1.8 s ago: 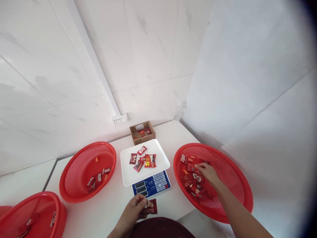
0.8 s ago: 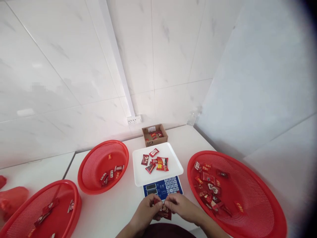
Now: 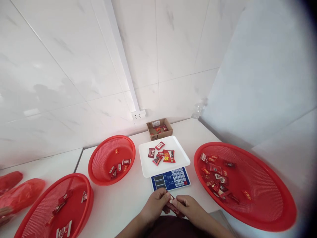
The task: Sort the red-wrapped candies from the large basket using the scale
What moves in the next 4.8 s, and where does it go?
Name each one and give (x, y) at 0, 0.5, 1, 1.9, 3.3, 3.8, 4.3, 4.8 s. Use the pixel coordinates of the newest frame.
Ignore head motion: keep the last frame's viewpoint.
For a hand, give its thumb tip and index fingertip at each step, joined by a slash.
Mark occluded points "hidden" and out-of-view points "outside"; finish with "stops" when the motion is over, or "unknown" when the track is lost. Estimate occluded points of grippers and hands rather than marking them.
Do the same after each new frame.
large red and yellow snack packet: (169, 156) (169, 156) (169, 156) (168, 155) (157, 188) (155, 189) (148, 193) (148, 193)
dark red packet with white logo: (173, 206) (171, 204) (170, 198) (160, 161) (160, 161) (160, 161) (160, 164) (164, 162)
left hand: (171, 191)/(169, 200) (171, 194)/(169, 201) (167, 186)/(165, 194) (158, 185)/(157, 189) (162, 182)/(159, 184) (158, 183)/(158, 185) (150, 187)/(151, 189) (151, 187)/(151, 189)
right hand: (170, 197)/(176, 212) (169, 199)/(176, 214) (168, 194)/(174, 205) (174, 160)/(168, 157) (237, 188)/(237, 190) (210, 161)/(209, 159) (162, 166)/(156, 161) (166, 166)/(160, 163)

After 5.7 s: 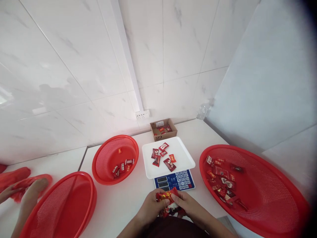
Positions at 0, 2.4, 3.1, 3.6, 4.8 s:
large red and yellow snack packet: (168, 200) (175, 201) (212, 180) stops
red and black candy: (157, 161) (157, 161) (157, 158) (143, 158) (126, 165)
round red plastic basket: (115, 159) (59, 196) (61, 197) stops
left hand: (171, 200)/(168, 198) (96, 182)/(93, 172) (161, 167)/(162, 160) (143, 163)/(145, 160) (142, 160)/(144, 154)
right hand: (170, 192)/(167, 198) (173, 194)/(173, 198) (215, 181)/(217, 181) stops

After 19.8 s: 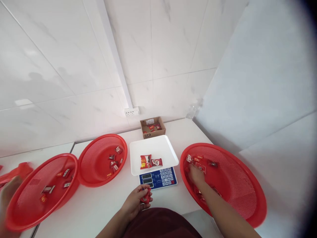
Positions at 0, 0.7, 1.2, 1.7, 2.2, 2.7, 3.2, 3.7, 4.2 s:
red-orange candy: hidden (187, 157) (152, 153) stops
bright red candy packet: (146, 196) (145, 197) (144, 197) (143, 198) (145, 193) (143, 197) (144, 194) (154, 195) (158, 191)
small pinkish red candy: hidden hidden hidden hidden (143, 188) (161, 167) hidden hidden hidden
left hand: (149, 188)/(149, 187) (148, 189)/(148, 187) (147, 190)/(147, 188) (146, 191)/(146, 189) (150, 192)/(146, 191) (146, 197)/(144, 189) (148, 191)/(145, 185) (156, 192)/(153, 192) (157, 187)/(153, 190)
right hand: (189, 171)/(187, 170) (178, 157)/(179, 159) (159, 166)/(155, 163) (148, 172)/(144, 164) (147, 190)/(146, 192) (161, 165)/(161, 167) (152, 181)/(151, 182) (155, 193)/(159, 204) (182, 176)/(180, 183)

